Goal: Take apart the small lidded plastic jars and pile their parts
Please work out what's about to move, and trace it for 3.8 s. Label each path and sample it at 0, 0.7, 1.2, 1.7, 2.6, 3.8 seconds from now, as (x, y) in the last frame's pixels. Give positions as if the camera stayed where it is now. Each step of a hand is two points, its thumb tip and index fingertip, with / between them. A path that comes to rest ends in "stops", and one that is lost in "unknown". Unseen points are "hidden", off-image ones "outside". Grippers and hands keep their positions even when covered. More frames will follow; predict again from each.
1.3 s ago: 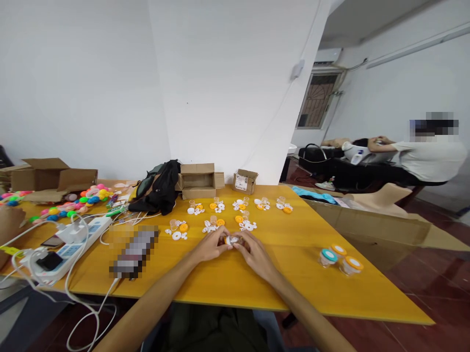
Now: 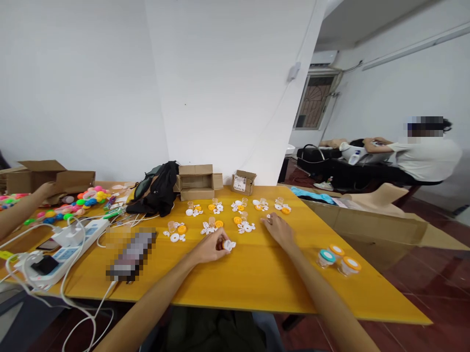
right hand: (263, 219)/(265, 221) (234, 244)/(234, 245) (232, 246)/(229, 247) (231, 247)/(231, 248) (228, 247)/(232, 247) (234, 240)/(233, 237)

